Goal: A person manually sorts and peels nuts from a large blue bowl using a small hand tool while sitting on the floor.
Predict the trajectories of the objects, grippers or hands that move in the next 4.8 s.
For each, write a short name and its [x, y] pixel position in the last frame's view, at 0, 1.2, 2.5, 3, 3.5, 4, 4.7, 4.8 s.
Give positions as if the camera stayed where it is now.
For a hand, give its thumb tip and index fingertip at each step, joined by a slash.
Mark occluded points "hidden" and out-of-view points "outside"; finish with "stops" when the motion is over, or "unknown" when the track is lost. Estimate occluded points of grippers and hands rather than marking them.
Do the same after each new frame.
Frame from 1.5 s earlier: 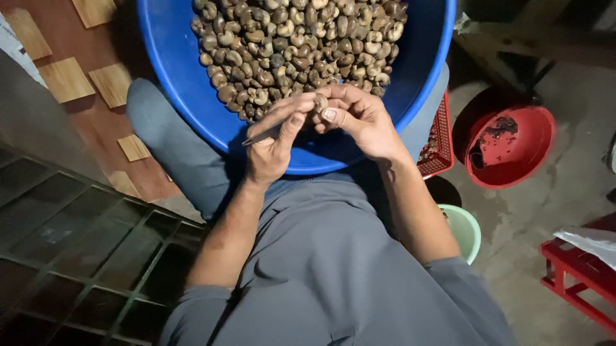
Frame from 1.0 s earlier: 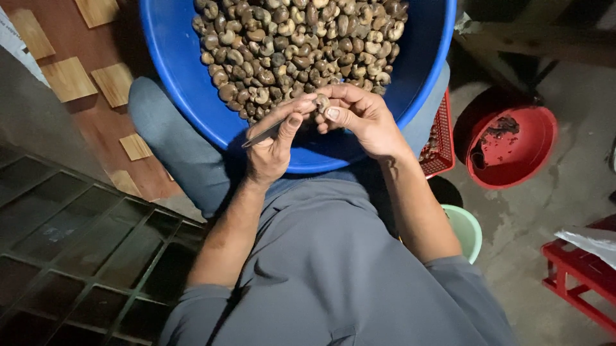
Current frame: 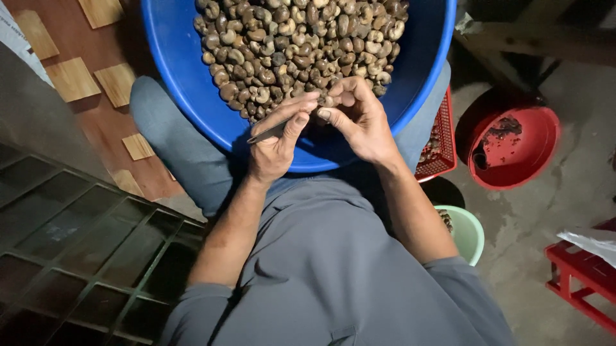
small metal peeling knife: [267, 134] [269, 134] [270, 127] [277, 126] [273, 123] [265, 121] [264, 129] [268, 130]
cashew nut: hidden hidden hidden hidden hidden [325, 85] [319, 99] [320, 98]
left hand: [304, 112]/[316, 101] [306, 112]/[315, 103] [300, 108]/[308, 102] [303, 108]/[314, 97] [299, 113]/[306, 99] [292, 102]/[302, 87] [298, 108]/[311, 95] [302, 110]/[314, 99]
right hand: [324, 110]/[332, 93] [321, 114]/[321, 88] [438, 226]/[436, 229] [447, 171]/[467, 163] [365, 68]/[365, 45] [326, 90]/[326, 72] [323, 108]/[319, 86] [321, 108]/[319, 85]

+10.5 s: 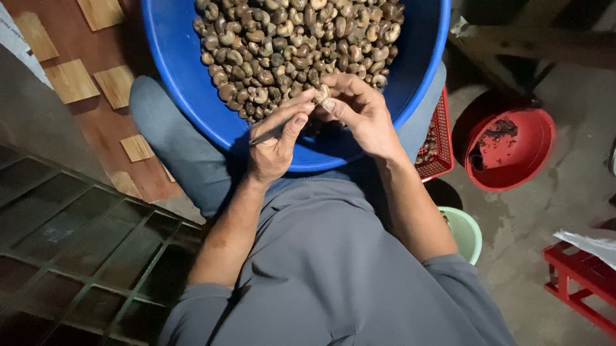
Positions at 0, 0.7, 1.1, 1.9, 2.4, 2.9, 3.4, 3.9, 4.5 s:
cashew nut: [321, 94] [321, 102] [362, 98] hidden hidden hidden hidden hidden hidden
left hand: [301, 114]/[313, 103] [302, 113]/[313, 100] [294, 105]/[306, 96] [299, 108]/[310, 99] [293, 116]/[302, 107] [290, 113]/[298, 101] [293, 110]/[306, 100] [299, 111]/[306, 101] [299, 115]/[308, 105]
right hand: [325, 101]/[324, 82] [321, 109]/[328, 94] [372, 100]/[380, 86] [449, 217]/[453, 215] [350, 86]/[344, 64] [333, 97]/[329, 70] [311, 108]/[314, 88] [313, 112]/[318, 90] [316, 106]/[310, 91]

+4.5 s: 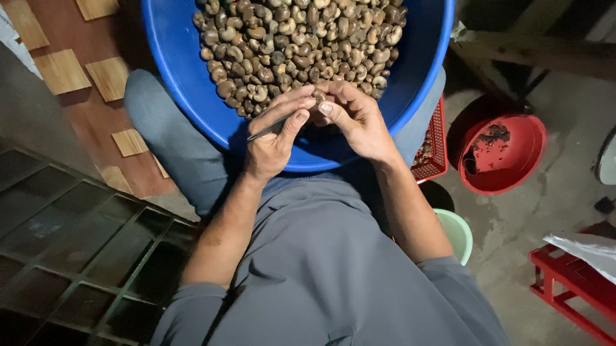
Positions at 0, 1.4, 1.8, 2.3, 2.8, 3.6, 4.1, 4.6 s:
right hand: [321, 103]/[315, 87] [323, 98]/[310, 105] [323, 97]/[314, 98] [327, 96]/[320, 88] [335, 93]/[320, 84] [320, 110]/[313, 79] [319, 110]/[312, 82] [320, 106]/[309, 104]

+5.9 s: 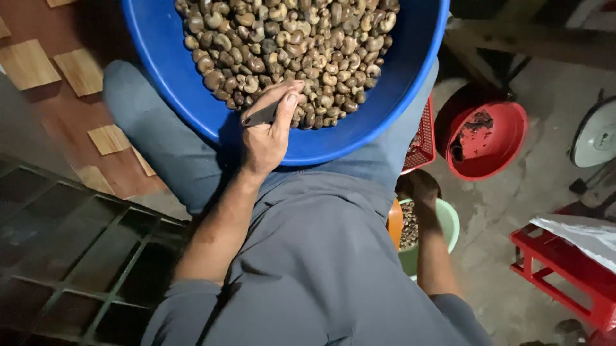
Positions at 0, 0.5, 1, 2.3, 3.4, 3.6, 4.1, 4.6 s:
right hand: [415, 183]/[412, 186] [431, 188]/[437, 182] [348, 69]/[341, 48] [321, 86]/[316, 76] [319, 88]/[313, 70] [318, 90]/[315, 70] [315, 94]/[316, 69] [314, 92]/[316, 70]

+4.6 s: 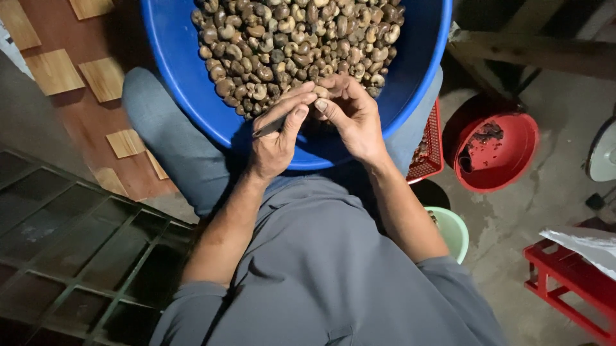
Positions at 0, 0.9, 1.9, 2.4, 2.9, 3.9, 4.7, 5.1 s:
right hand: [319, 103]/[322, 82] [319, 106]/[320, 83] [316, 110]/[324, 80] [319, 109]/[325, 81] [319, 104]/[323, 81] [426, 219]/[434, 215] [372, 71]/[373, 59] [331, 91]/[324, 87]

